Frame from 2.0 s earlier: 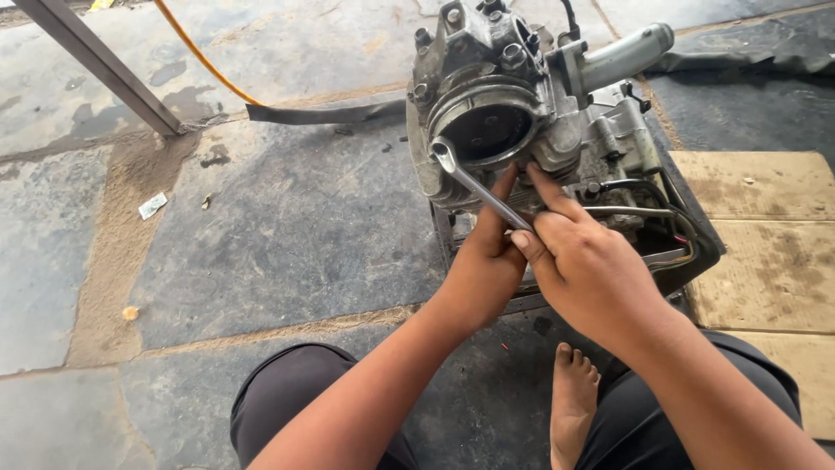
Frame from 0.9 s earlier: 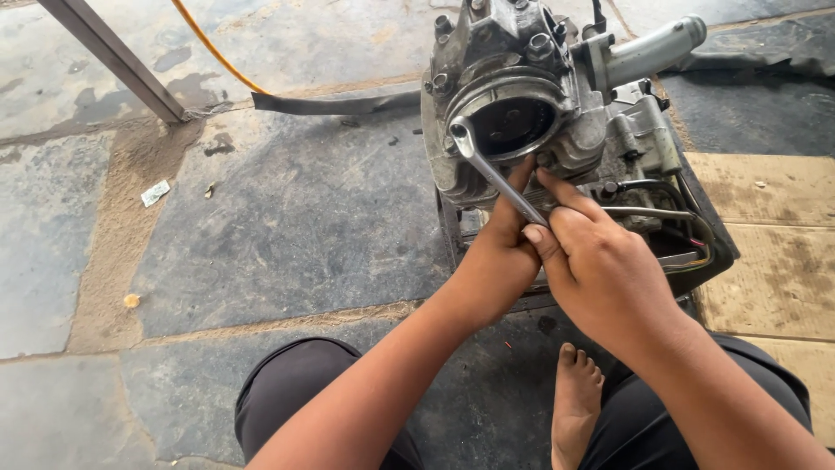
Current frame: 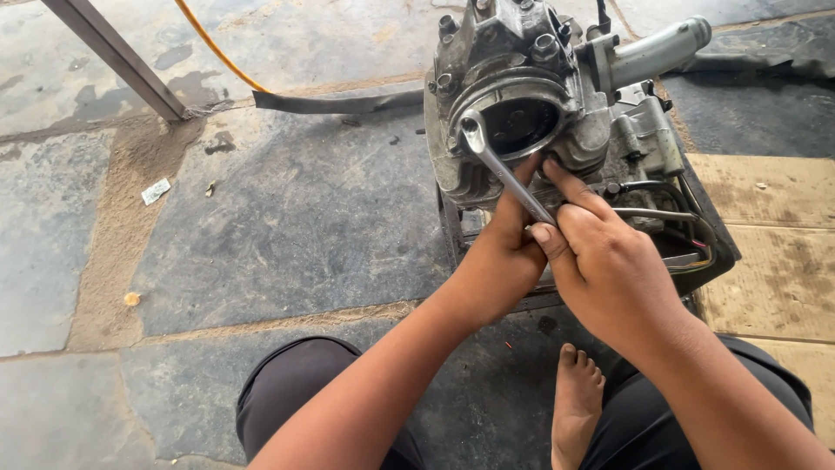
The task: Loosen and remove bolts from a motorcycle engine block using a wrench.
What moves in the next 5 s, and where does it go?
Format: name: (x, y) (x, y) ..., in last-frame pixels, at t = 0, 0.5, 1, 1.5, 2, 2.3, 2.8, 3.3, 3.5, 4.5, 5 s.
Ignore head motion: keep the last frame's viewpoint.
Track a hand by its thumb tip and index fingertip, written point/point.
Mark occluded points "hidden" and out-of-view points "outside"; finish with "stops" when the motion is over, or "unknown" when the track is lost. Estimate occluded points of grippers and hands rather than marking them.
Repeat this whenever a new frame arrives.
silver double-ended ring wrench: (538, 211) (539, 211) (530, 217) (527, 219) (534, 223) (530, 225) (547, 225) (671, 206) (665, 198) (631, 181) (735, 184)
left hand: (549, 237)/(532, 148) (552, 247)/(548, 169) (567, 254)/(524, 158) (568, 248)/(526, 159) (570, 249)/(522, 165) (574, 250)/(526, 162) (566, 251)/(521, 169) (606, 284)/(598, 198) (576, 242)/(559, 192) (578, 240)/(527, 166) (588, 241)/(522, 165)
right hand: (540, 228)/(565, 239) (542, 227)/(571, 240) (535, 234)/(558, 242) (530, 238)/(554, 242) (537, 242)/(568, 254) (531, 241)/(560, 248) (550, 241)/(579, 252) (651, 215)/(644, 241) (636, 221)/(628, 231) (609, 212)/(603, 167) (716, 203)/(676, 167)

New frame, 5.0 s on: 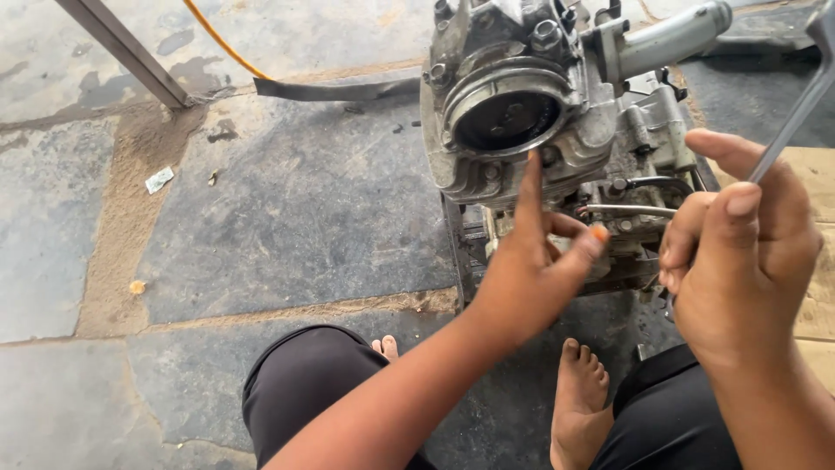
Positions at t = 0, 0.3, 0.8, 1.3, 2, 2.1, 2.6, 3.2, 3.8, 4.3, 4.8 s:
silver double-ended ring wrench: (757, 176) (768, 181) (600, 212) (558, 209) (548, 212) (548, 218) (556, 228) (582, 229) (477, 302) (482, 276) (476, 291)
left hand: (592, 234)/(525, 153) (634, 306)/(618, 202) (587, 274)/(585, 222) (568, 220)/(547, 141) (550, 219)/(527, 157) (562, 231)/(542, 165) (565, 248)/(556, 167) (574, 282)/(580, 239) (481, 220)/(483, 212) (496, 205)/(488, 212) (486, 194)/(497, 218)
right hand: (734, 197)/(692, 156) (745, 199)/(694, 167) (573, 211)/(583, 170) (546, 215)/(579, 153) (540, 222)/(572, 153) (543, 224)/(575, 153) (553, 231)/(583, 157) (597, 230)/(576, 221) (486, 302)/(472, 244) (486, 280)/(469, 238) (477, 308)/(451, 258)

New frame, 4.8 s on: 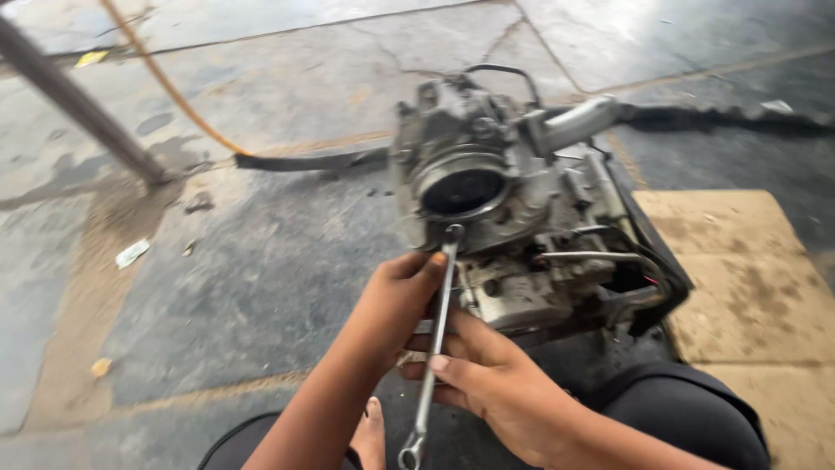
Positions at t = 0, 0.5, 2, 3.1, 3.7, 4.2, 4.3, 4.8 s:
silver double-ended ring wrench: (436, 343) (580, 299) (529, 324) (516, 326) (518, 335) (513, 345) stops
left hand: (440, 257)/(452, 278) (477, 284)/(468, 300) (434, 243)/(435, 225) (440, 238)/(448, 214) (435, 242)/(436, 226) (438, 244)/(444, 218) (438, 243)/(444, 214) (436, 242)/(445, 223)
right hand: (437, 358)/(414, 315) (597, 302)/(569, 277) (551, 351)/(527, 326) (534, 348)/(515, 322) (542, 361)/(517, 341) (534, 367)/(508, 343) stops

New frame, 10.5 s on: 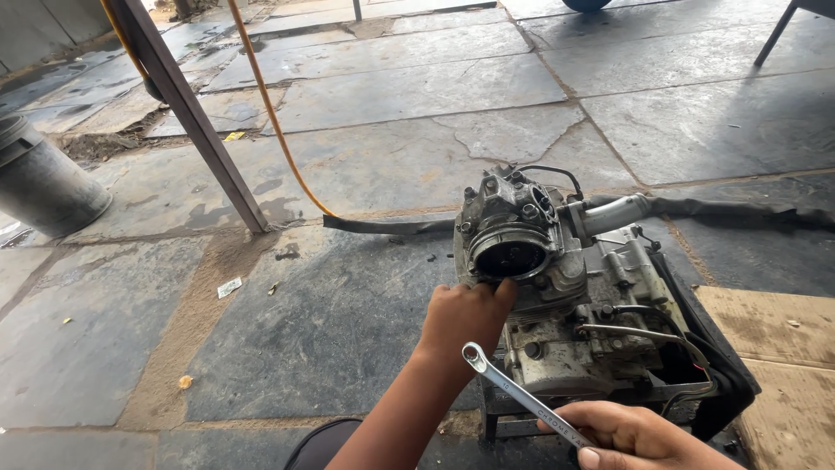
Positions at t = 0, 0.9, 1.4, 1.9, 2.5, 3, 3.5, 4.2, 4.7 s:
silver double-ended ring wrench: (557, 423) (561, 405) (522, 422) (480, 382) (626, 420) (551, 430) (493, 386) (626, 391) (530, 410)
left hand: (493, 304)/(503, 286) (499, 298)/(497, 292) (476, 300)/(464, 299) (465, 306)/(450, 298) (463, 307)/(449, 298) (473, 319)/(466, 313) (461, 319)/(455, 315) (444, 313)/(440, 312) (459, 326)/(452, 322)
right hand: (578, 442)/(551, 417) (582, 428)/(560, 406) (513, 430)/(505, 408) (483, 393)/(478, 353) (622, 401)/(600, 402) (543, 398)/(535, 390) (498, 352)/(488, 334) (603, 361)/(586, 363) (532, 378)/(525, 379)

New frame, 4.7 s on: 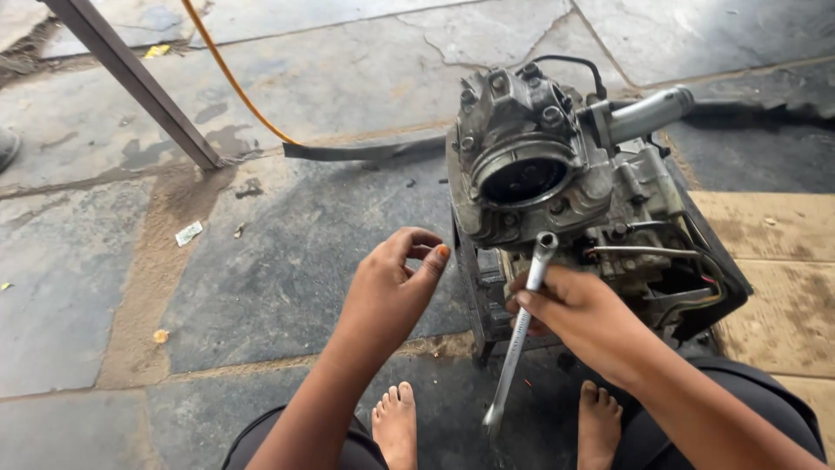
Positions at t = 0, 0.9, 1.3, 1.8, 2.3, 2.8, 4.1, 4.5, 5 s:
silver double-ended ring wrench: (519, 329) (551, 300) (612, 311) (572, 313) (581, 323) (580, 323) (558, 323) stops
left hand: (445, 250)/(436, 247) (418, 234)/(411, 233) (462, 245)/(451, 242) (498, 216)/(520, 190) (501, 217)/(509, 203) (501, 214)/(504, 203) (511, 225)/(515, 201) stops
right hand: (522, 297)/(514, 299) (516, 233)/(500, 247) (575, 269)/(565, 285) (530, 299)/(537, 319) (538, 311)/(536, 330) (537, 310)/(535, 330) (517, 310)/(521, 329) (515, 316)/(518, 332) (520, 317)/(520, 331)

